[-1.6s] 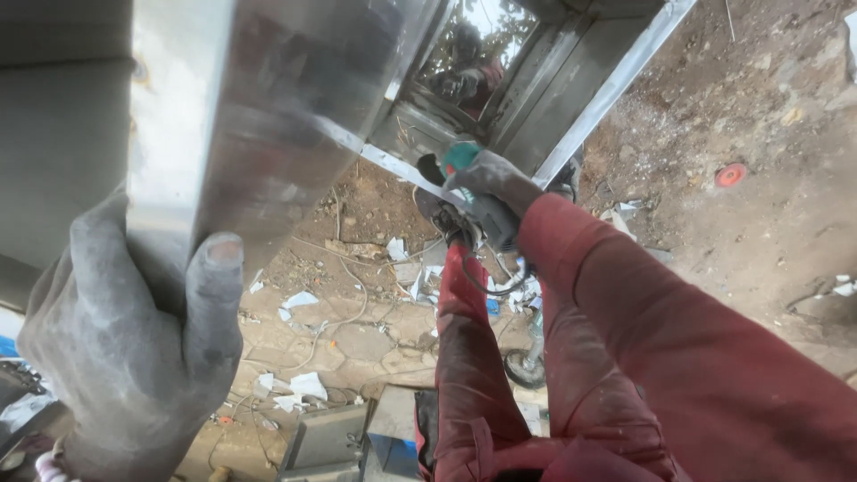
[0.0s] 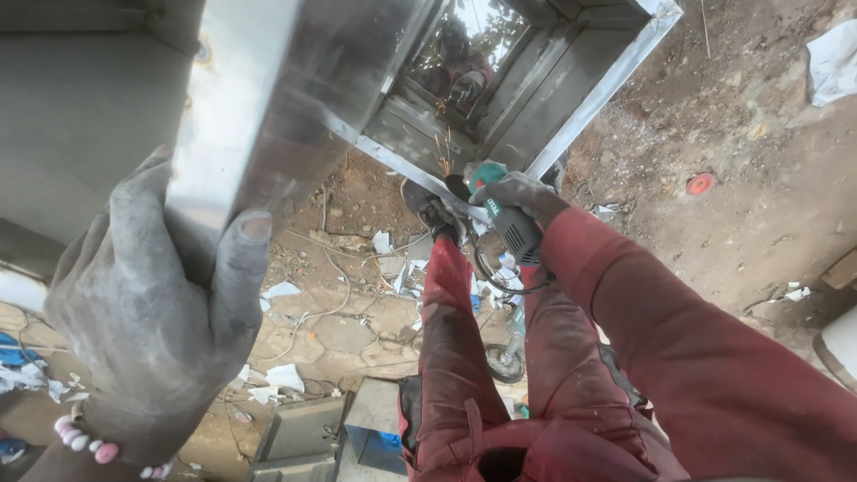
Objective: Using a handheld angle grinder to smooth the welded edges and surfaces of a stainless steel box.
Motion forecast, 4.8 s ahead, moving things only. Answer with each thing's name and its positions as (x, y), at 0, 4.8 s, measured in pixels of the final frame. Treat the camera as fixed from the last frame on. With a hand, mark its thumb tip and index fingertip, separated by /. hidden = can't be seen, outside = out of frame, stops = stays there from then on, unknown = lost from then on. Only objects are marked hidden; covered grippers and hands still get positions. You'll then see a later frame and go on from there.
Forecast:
teal and gray angle grinder: (501, 212) (472, 199)
right hand: (473, 198)/(490, 188) (437, 191)/(456, 186)

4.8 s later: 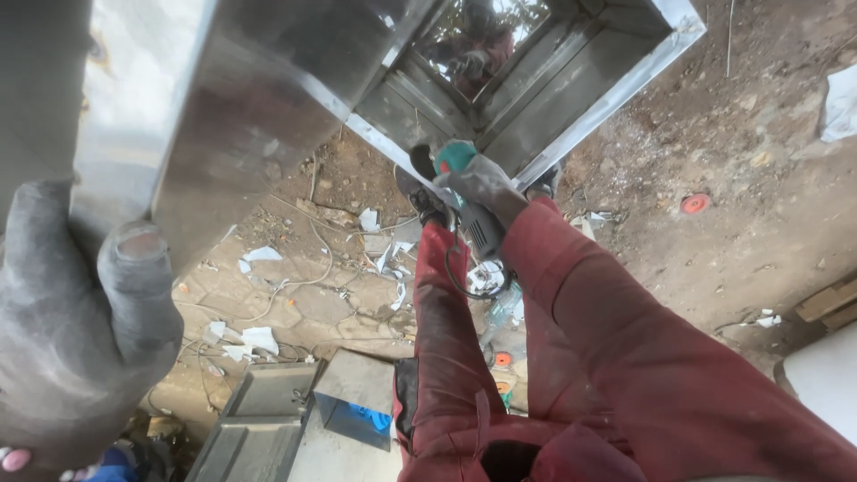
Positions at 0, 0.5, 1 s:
teal and gray angle grinder: (466, 197) (452, 203) (441, 178)
right hand: (431, 185)/(452, 180) (417, 186)/(440, 183) (414, 168)/(428, 137)

